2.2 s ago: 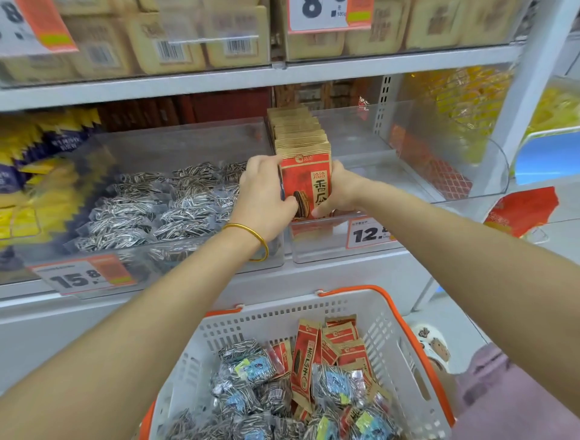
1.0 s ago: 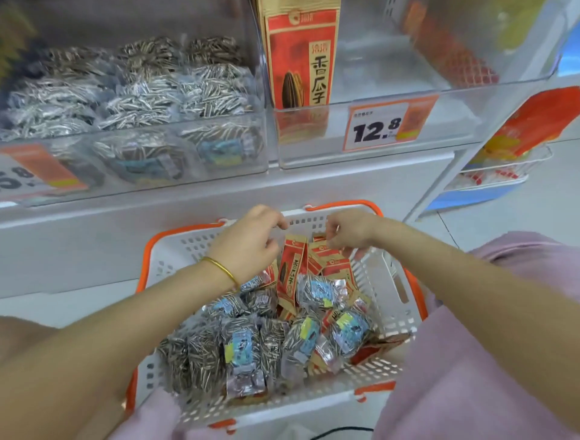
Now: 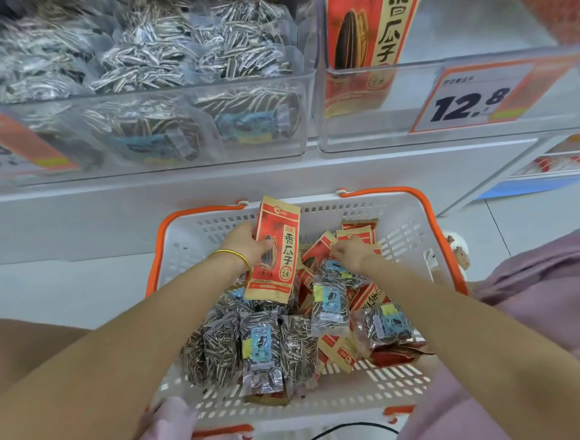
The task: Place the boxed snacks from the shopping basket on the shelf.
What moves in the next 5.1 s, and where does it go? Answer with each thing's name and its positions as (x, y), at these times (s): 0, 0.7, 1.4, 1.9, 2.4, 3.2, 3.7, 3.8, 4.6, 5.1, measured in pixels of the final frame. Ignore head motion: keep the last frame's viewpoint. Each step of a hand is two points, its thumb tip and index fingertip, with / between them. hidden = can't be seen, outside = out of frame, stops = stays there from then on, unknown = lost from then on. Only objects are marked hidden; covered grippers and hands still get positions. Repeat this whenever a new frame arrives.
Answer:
red sunflower seed packet: (275, 251) (277, 252) (366, 261) hidden hidden hidden hidden hidden hidden hidden
red sunflower seed packet: (320, 251) (339, 245) (383, 261) outside outside (388, 43) stops
red sunflower seed packet: hidden hidden hidden hidden hidden hidden hidden hidden (340, 227) (297, 209)
red sunflower seed packet: hidden hidden hidden hidden hidden (409, 347) (353, 302) (358, 310) (396, 264) (337, 307)
left hand: (272, 239)/(273, 239) (275, 231)/(274, 236) (401, 255)/(359, 212) outside outside (333, 184)/(347, 144) (313, 269)/(323, 261) (311, 270)/(320, 262) (323, 226)/(304, 222) (333, 208)/(339, 231)
right hand: (341, 251)/(337, 258) (350, 224)/(354, 231) (407, 174)/(417, 165) outside (396, 25)/outside (485, 95)/(498, 54) (358, 294)/(339, 288) (358, 294)/(332, 282) (381, 253)/(384, 228) (325, 283)/(326, 246)

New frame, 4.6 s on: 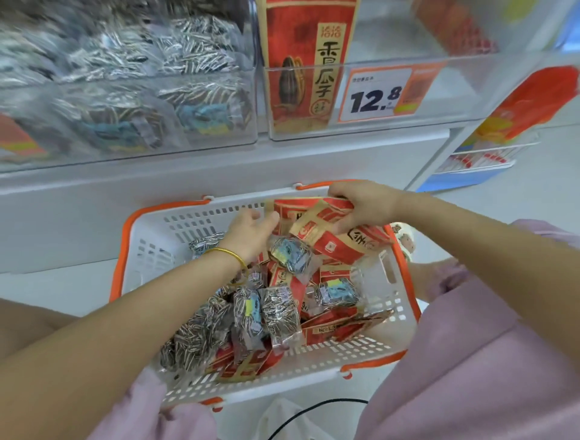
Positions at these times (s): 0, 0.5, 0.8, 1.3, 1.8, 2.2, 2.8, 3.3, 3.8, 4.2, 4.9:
red sunflower seed packet: (295, 210) (254, 192) (237, 207) (277, 236) (264, 250) (279, 218) hidden hidden hidden hidden hidden
red sunflower seed packet: (337, 232) (288, 263) (317, 264) (317, 235) (295, 243) (332, 204) outside outside outside outside outside
pair of red sunflower seed packets: hidden hidden hidden hidden hidden hidden hidden hidden hidden (379, 188) (330, 242)
left hand: (278, 209)/(263, 210) (283, 189)/(292, 211) (247, 189)/(245, 201) (271, 212)/(299, 221) (298, 239)/(296, 217) (334, 181)/(316, 164) outside outside outside (279, 47)/(304, 19) (295, 231)/(304, 233)
right hand: (330, 230)/(331, 209) (280, 253)/(281, 224) (311, 250)/(304, 237) (311, 195)/(304, 202) (304, 204)/(308, 198) (316, 205)/(300, 183) outside outside (321, 3)/outside (423, 33)/(442, 7) (335, 251)/(334, 240)

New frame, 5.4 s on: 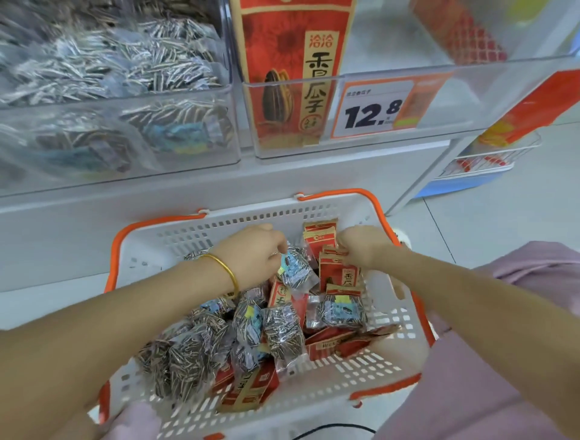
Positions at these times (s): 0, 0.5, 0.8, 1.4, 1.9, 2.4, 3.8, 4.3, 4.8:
pair of red sunflower seed packets: (338, 270) (339, 288) (369, 255) outside outside outside hidden hidden outside
pair of red sunflower seed packets: (320, 237) (320, 237) (320, 237) (320, 237) (320, 237) (320, 237) (322, 245) (330, 241) (313, 259)
left hand: (278, 251)/(286, 247) (336, 279)/(337, 207) (354, 214)/(345, 182) outside outside outside (261, 247)/(273, 248) (268, 250)/(278, 246) (315, 273)/(313, 231)
right hand: (343, 256)/(348, 250) (348, 231)/(362, 226) (381, 221)/(344, 203) outside (321, 30)/outside (300, 30)/(313, 17) (319, 253)/(332, 234) (332, 229)/(337, 224) (330, 211)/(332, 209)

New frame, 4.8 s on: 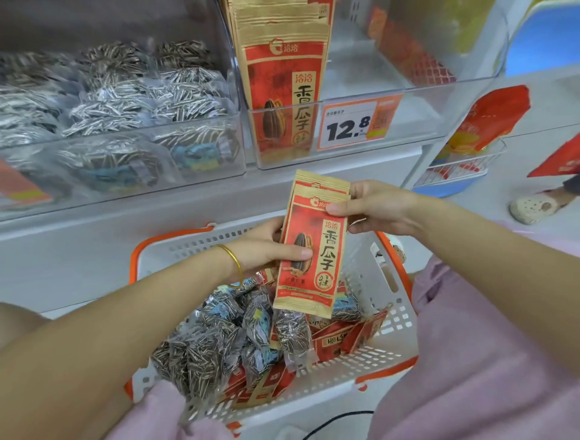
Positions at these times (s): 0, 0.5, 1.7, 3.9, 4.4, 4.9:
pair of red sunflower seed packets: (312, 245) (311, 238) (323, 15) hidden hidden hidden
pair of red sunflower seed packets: (370, 328) (370, 328) hidden hidden hidden (354, 303)
left hand: (315, 261)/(310, 230) (297, 223)/(290, 214) outside (280, 275)/(284, 277) (273, 278)/(277, 280) (276, 271)/(280, 265)
right hand: (323, 209)/(325, 207) (313, 240)/(303, 228) (308, 42)/(334, 4) unknown

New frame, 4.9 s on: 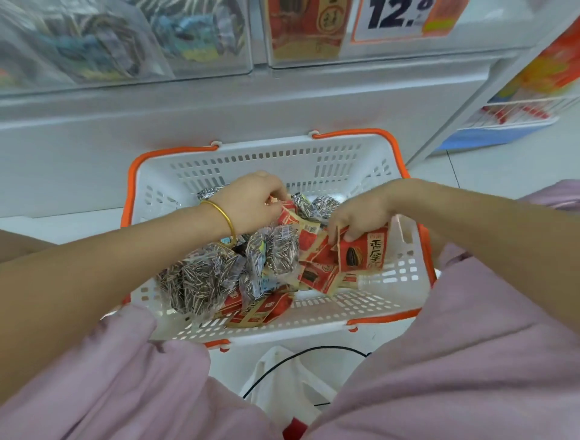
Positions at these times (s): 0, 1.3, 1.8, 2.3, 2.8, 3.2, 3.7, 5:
pair of red sunflower seed packets: (361, 249) (322, 207) (322, 215) (429, 70) outside outside outside hidden
left hand: (280, 203)/(285, 198) (298, 145)/(293, 159) (305, 159)/(301, 161) outside outside outside outside (269, 203)/(275, 202)
right hand: (345, 242)/(331, 246) (303, 171)/(325, 144) (306, 140)/(320, 136) (492, 70)/(403, 13) outside outside outside (302, 228)/(302, 223)

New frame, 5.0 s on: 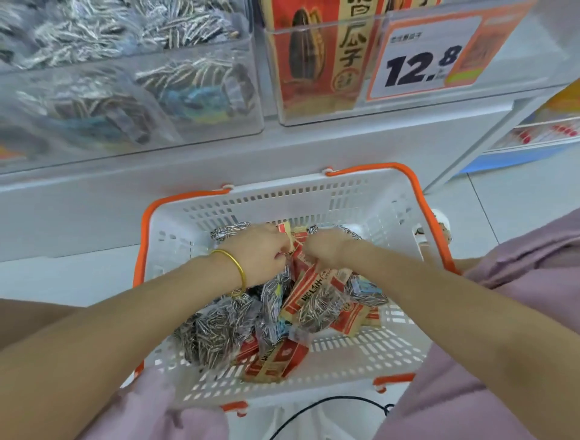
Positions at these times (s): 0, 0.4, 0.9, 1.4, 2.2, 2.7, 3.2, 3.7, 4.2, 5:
red sunflower seed packet: (301, 252) (306, 262) (315, 237) (280, 246) (260, 270) (292, 275) (309, 259) hidden hidden hidden
red sunflower seed packet: (308, 290) (308, 290) (308, 290) (314, 300) (370, 251) (341, 258) (358, 258) hidden outside outside
left hand: (284, 248)/(289, 245) (293, 258)/(299, 251) (316, 266)/(310, 206) (289, 250)/(289, 234) (267, 268)/(259, 250) (289, 235)/(297, 225) (323, 208)/(324, 184) outside outside (265, 221)/(277, 214)
right hand: (318, 265)/(318, 260) (330, 275)/(325, 265) (317, 213)/(321, 230) (318, 292)/(319, 287) (373, 217)/(368, 224) (330, 217)/(329, 230) (342, 224)/(320, 207) unknown

